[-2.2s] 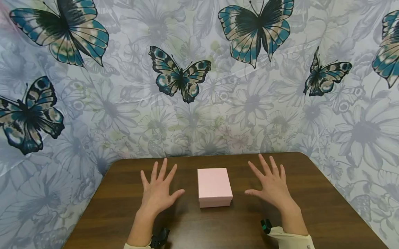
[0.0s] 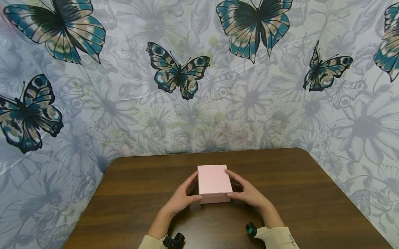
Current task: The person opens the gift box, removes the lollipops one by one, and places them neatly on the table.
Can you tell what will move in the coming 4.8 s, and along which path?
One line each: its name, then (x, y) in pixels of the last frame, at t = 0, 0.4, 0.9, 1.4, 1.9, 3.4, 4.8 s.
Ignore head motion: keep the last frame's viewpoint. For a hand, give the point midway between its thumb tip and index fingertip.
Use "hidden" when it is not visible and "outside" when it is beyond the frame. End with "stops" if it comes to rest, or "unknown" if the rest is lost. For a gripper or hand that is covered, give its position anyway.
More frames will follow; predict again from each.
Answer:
pink gift box lid: (214, 181) (214, 180) (214, 177) (207, 173) (200, 172) (189, 168) (166, 174)
left hand: (201, 185) (201, 184) (199, 182) (191, 177) (184, 176) (173, 175) (149, 179)
right hand: (227, 183) (226, 182) (227, 180) (222, 176) (216, 173) (204, 167) (179, 179)

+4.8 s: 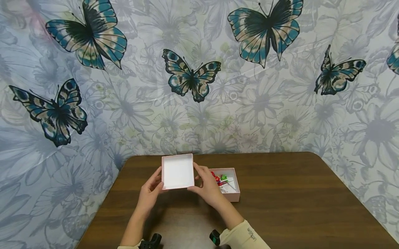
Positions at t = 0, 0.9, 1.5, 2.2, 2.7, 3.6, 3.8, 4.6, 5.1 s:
pink gift box lid: (178, 172) (173, 181) (175, 185) (177, 184) stops
left hand: (161, 176) (159, 183) (160, 187) (162, 187) (162, 186) (161, 182) (161, 181) (161, 171) (179, 169)
right hand: (189, 177) (185, 186) (186, 189) (187, 188) (188, 188) (186, 187) (187, 187) (189, 183) (209, 172)

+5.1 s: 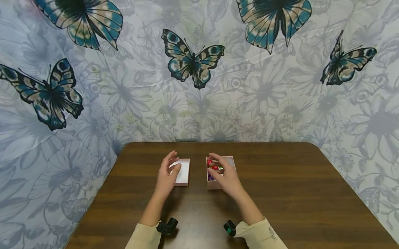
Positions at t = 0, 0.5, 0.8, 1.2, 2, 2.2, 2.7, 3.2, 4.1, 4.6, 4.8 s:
left hand: (177, 159) (192, 161) (201, 166) (207, 172) (210, 177) stops
right hand: (208, 163) (225, 162) (230, 163) (232, 163) (222, 165) (219, 165) (213, 167) (211, 170) stops

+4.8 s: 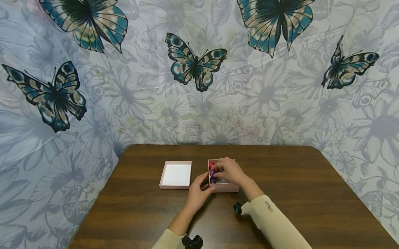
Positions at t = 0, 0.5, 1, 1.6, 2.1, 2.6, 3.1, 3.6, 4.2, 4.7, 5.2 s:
purple lollipop: (213, 174) (217, 169) (229, 160) (243, 156) (252, 158) (254, 160) (252, 162) stops
right hand: (212, 175) (216, 170) (229, 161) (244, 155) (254, 157) (255, 159) (255, 162) (255, 164) stops

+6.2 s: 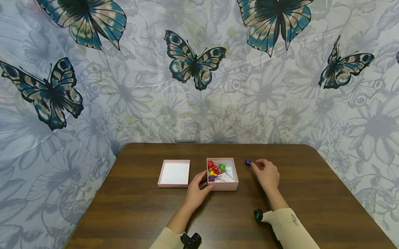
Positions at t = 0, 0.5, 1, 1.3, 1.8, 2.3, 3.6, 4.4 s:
red lollipop: (216, 169) (216, 169) (216, 169) (216, 169) (216, 169) (216, 169) (216, 166) (223, 160)
right hand: (255, 164) (247, 156) (228, 161) (221, 164) (217, 166) (216, 166) (215, 166) (222, 160)

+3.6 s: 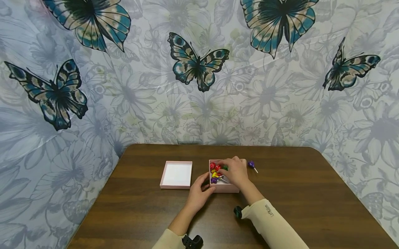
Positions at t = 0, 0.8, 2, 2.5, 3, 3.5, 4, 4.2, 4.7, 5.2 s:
red lollipop: (218, 168) (225, 162) (254, 157) (262, 162) (262, 165) stops
right hand: (217, 168) (224, 161) (254, 155) (263, 159) stops

